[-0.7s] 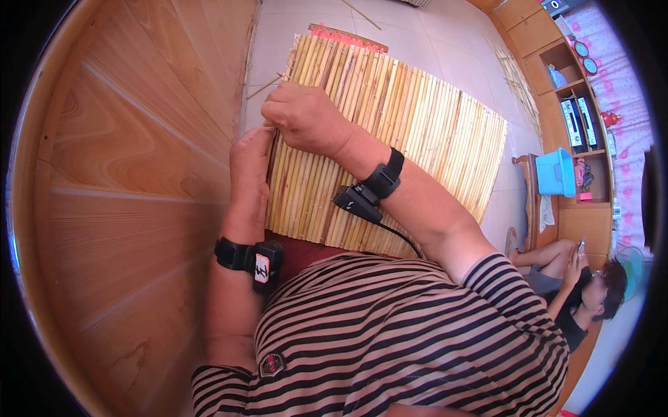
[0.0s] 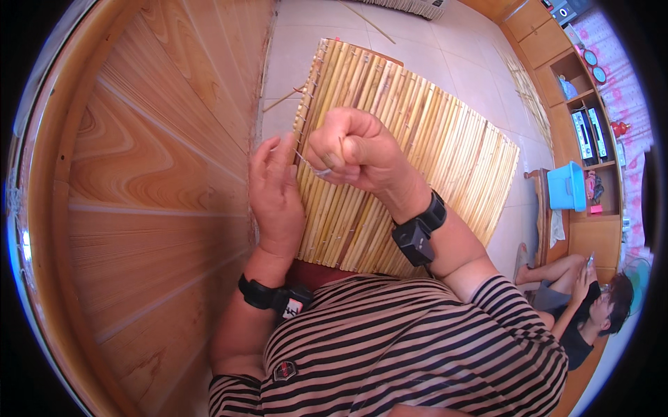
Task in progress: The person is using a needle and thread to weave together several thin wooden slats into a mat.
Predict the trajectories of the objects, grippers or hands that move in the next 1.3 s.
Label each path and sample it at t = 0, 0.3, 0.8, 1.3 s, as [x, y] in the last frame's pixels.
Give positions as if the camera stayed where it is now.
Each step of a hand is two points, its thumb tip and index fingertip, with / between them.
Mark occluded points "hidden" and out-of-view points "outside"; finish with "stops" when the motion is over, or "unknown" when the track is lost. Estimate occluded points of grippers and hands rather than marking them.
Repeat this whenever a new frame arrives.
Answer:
needle with thread: [307, 163] [309, 139] [284, 137] [288, 132]
left hand: [293, 166]/[285, 138] [302, 160]/[300, 150] [273, 128]/[276, 133] [269, 126]/[272, 124]
right hand: [338, 138]/[335, 151] [320, 112]/[319, 124] [290, 127]/[293, 130] [298, 123]/[299, 126]

